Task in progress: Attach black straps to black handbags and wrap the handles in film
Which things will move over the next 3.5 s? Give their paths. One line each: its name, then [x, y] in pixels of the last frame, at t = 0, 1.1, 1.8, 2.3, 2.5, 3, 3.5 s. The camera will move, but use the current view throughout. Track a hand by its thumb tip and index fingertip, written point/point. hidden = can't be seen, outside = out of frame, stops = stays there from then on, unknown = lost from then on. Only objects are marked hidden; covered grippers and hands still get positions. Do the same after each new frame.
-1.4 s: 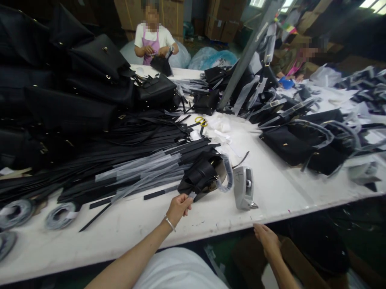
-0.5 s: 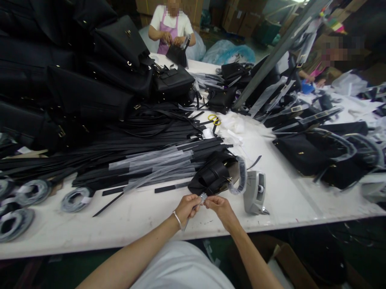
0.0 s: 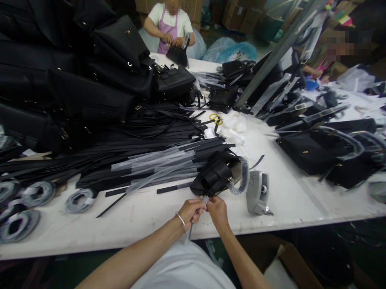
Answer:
left hand: [206, 200]/[204, 207] [203, 204]/[205, 205] [206, 206]/[203, 212] [203, 206]/[202, 211] [205, 206]/[203, 215] [194, 188]/[194, 183] [213, 195]/[214, 189]
right hand: [205, 199]/[205, 202] [205, 198]/[206, 204] [208, 204]/[209, 209] [205, 202]/[204, 209] [204, 203]/[204, 209] [249, 192]/[243, 192] unknown

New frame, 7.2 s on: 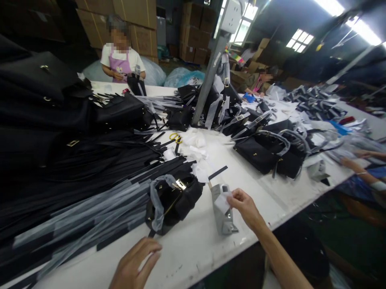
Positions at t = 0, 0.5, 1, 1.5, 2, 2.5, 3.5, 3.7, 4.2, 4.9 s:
small black handbag with film-wrapped handle: [175, 201] [175, 201] [175, 201] [174, 202] [166, 206] [165, 207] [166, 206] [167, 206] stops
clear plastic film sleeve: [223, 202] [155, 272] [139, 278] [117, 276] [100, 285] [97, 286] outside [100, 288] outside outside
left hand: [164, 257]/[167, 251] [161, 267]/[156, 268] [141, 267]/[135, 276] [120, 265]/[115, 276] [101, 274]/[98, 287] [98, 276]/[99, 285] [100, 279]/outside [102, 279]/outside [104, 286]/[106, 288] outside
right hand: [227, 198]/[231, 199] [160, 267]/[163, 251] [155, 254]/[157, 262] [140, 251]/[143, 250] [132, 250]/[137, 250] [125, 255]/[133, 258] [127, 252]/[134, 254] [128, 253]/[134, 253] [129, 254]/[135, 254] [131, 254]/[136, 250]

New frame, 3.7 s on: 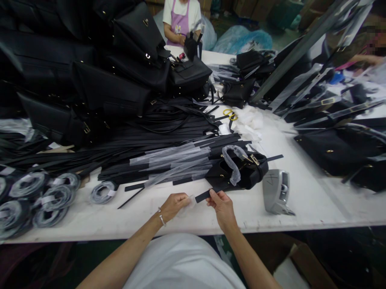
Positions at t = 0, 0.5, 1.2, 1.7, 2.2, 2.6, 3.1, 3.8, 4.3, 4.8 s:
clear plastic film sleeve: [188, 204] [190, 205] [191, 206] [199, 203] [214, 192] [208, 196] [211, 194] [220, 187] [222, 186] [223, 190]
left hand: [190, 200]/[186, 208] [192, 204]/[192, 206] [194, 206]/[191, 207] [200, 200]/[197, 205] [217, 185]/[217, 189] [212, 180]/[212, 185] [214, 185]/[210, 190] [218, 184]/[217, 187] [220, 186]/[224, 184] [219, 194]/[225, 191]
right hand: [211, 191]/[211, 193] [210, 192]/[210, 193] [211, 193]/[210, 192] [211, 193]/[208, 193] [223, 197]/[221, 194] [213, 192]/[216, 195] [222, 191]/[221, 193] [226, 184]/[223, 187] stops

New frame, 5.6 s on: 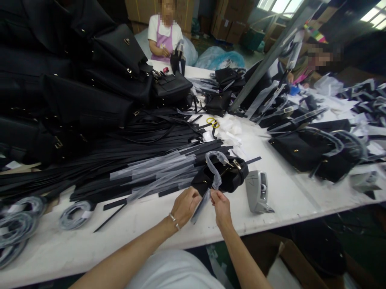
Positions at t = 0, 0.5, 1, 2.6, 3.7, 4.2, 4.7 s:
clear plastic film sleeve: [201, 206] [208, 195] [208, 192] stops
left hand: [198, 198]/[198, 203] [209, 194]/[208, 202] stops
right hand: [211, 190]/[210, 195] [211, 189]/[210, 198] [277, 201]/[272, 202] [264, 188]/[263, 194] unknown

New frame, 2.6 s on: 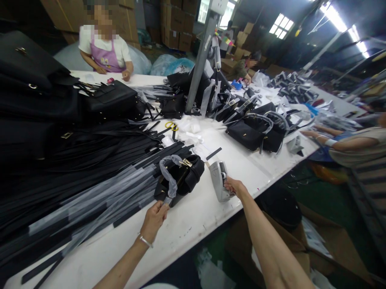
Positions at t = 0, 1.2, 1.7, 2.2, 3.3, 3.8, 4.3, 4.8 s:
clear plastic film sleeve: [166, 202] [166, 201] [165, 202] [165, 202] [166, 204] [164, 207] [162, 215] [159, 212]
left hand: [169, 203]/[167, 211] [169, 202]/[167, 209] [168, 202]/[166, 210] [168, 204]/[166, 211] [167, 206]/[167, 212] [163, 210]/[162, 219] [162, 207]/[166, 217] [163, 205]/[165, 215]

